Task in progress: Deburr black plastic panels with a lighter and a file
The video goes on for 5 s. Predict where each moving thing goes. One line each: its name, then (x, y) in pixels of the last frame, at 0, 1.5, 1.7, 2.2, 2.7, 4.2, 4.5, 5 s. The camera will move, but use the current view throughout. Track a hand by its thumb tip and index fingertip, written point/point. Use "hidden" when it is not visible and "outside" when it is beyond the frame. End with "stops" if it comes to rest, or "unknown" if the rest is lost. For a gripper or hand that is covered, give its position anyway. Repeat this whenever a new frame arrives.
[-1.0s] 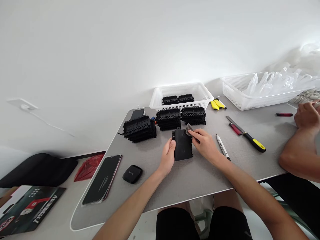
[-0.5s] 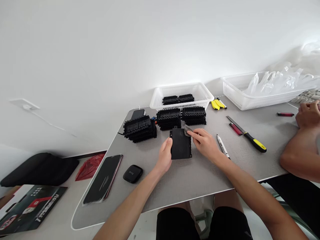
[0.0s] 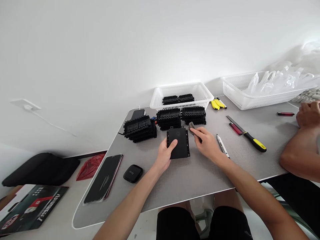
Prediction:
black plastic panel: (178, 143) (177, 139) (173, 139) (175, 140) (184, 148) (176, 142) (175, 141) (177, 143)
gray sandpaper strip: (193, 129) (177, 152) (201, 142) (199, 144) (187, 133) (195, 144) (196, 145) (190, 155)
left hand: (179, 140)/(178, 136) (172, 136)/(174, 137) (166, 134)/(170, 134) (170, 136)/(172, 135) (179, 140)/(182, 138) (167, 136)/(172, 136) (165, 135)/(171, 136) (176, 139)/(174, 136)
right hand: (197, 137)/(188, 130) (184, 154)/(176, 157) (194, 144)/(190, 149) (192, 147)/(191, 153) (192, 138)/(184, 135) (190, 143)/(182, 141) (194, 145)/(186, 147) (185, 144)/(180, 138)

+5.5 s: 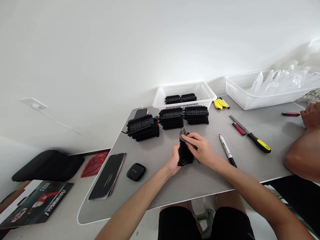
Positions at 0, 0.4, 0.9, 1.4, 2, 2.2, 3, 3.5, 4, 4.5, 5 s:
black plastic panel: (186, 151) (177, 142) (183, 150) (175, 142) (176, 144) (172, 142) (184, 150) (183, 148) (182, 148) (181, 148) (183, 150)
gray sandpaper strip: (185, 137) (181, 154) (192, 152) (184, 157) (185, 153) (193, 144) (191, 136) (204, 146) (198, 135) (205, 139) (196, 135)
left hand: (180, 141)/(187, 147) (172, 137)/(183, 138) (177, 141)/(177, 131) (168, 137)/(165, 127) (168, 136)/(165, 126) (165, 135)/(164, 126) (179, 141)/(185, 134) (180, 141)/(183, 131) unknown
right hand: (188, 144)/(179, 138) (187, 155)/(176, 156) (184, 147)/(178, 142) (185, 159)/(176, 160) (189, 157)/(184, 160) (193, 147)/(186, 149) (193, 143)/(185, 138) (201, 136)/(195, 135) (201, 134)/(193, 134) (202, 133)/(195, 131) (199, 137)/(192, 137)

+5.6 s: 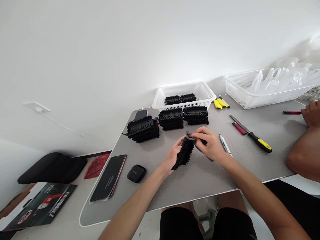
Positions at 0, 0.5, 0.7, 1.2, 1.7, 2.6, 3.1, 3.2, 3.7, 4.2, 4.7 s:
black plastic panel: (185, 153) (182, 141) (181, 141) (177, 141) (188, 133) (183, 133) (184, 134) (184, 134) (186, 135) stops
gray sandpaper strip: (197, 141) (228, 122) (229, 129) (235, 139) stops
white marker with black cap: (226, 147) (226, 147) (226, 147) (226, 147) (226, 147) (217, 140) (221, 125) (211, 127) (204, 135) (203, 136) (201, 134)
left hand: (183, 145)/(188, 138) (186, 149)/(173, 130) (185, 147)/(173, 132) (186, 150)/(172, 149) (181, 142)/(178, 133) (181, 141)/(180, 138) (181, 142)/(181, 138) (182, 143)/(181, 138) (184, 145)/(183, 139) stops
right hand: (198, 139)/(190, 139) (228, 125)/(227, 119) (230, 127)/(231, 123) (191, 141)/(185, 142) (197, 141)/(193, 136) (213, 134)/(213, 133) (208, 132)/(202, 128) (201, 135)/(197, 135) (193, 142)/(193, 144) stops

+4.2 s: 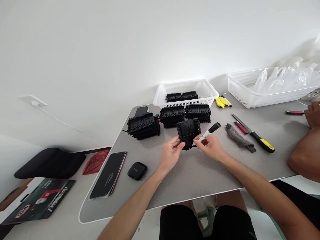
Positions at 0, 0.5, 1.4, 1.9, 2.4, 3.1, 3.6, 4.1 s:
black plastic panel: (189, 133) (189, 133) (190, 136) (190, 136) (190, 136) (195, 140) (196, 141) (191, 137)
white marker with black cap: (206, 134) (205, 133) (214, 140) (211, 143) (214, 144) (213, 139) (213, 139) (226, 138)
left hand: (186, 142)/(186, 136) (186, 142)/(188, 136) (187, 142)/(188, 138) (187, 143)/(189, 138) (187, 142)/(189, 139) (192, 146)/(193, 142) (192, 146)/(194, 143) (188, 143)/(188, 138)
right hand: (195, 142)/(194, 144) (194, 141)/(195, 144) (198, 141)/(199, 141) (197, 141)/(197, 142) (198, 140)/(198, 141) (203, 135)/(199, 131) (203, 135)/(200, 130) (226, 142)/(215, 130)

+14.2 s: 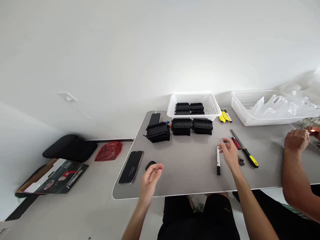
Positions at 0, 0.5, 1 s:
black plastic panel: (202, 123) (205, 124) (198, 142)
left hand: (163, 170)/(163, 168) (184, 163)/(185, 162) (197, 149)/(192, 138)
right hand: (221, 144)/(222, 141) (212, 125)/(216, 124) (207, 143)/(209, 140)

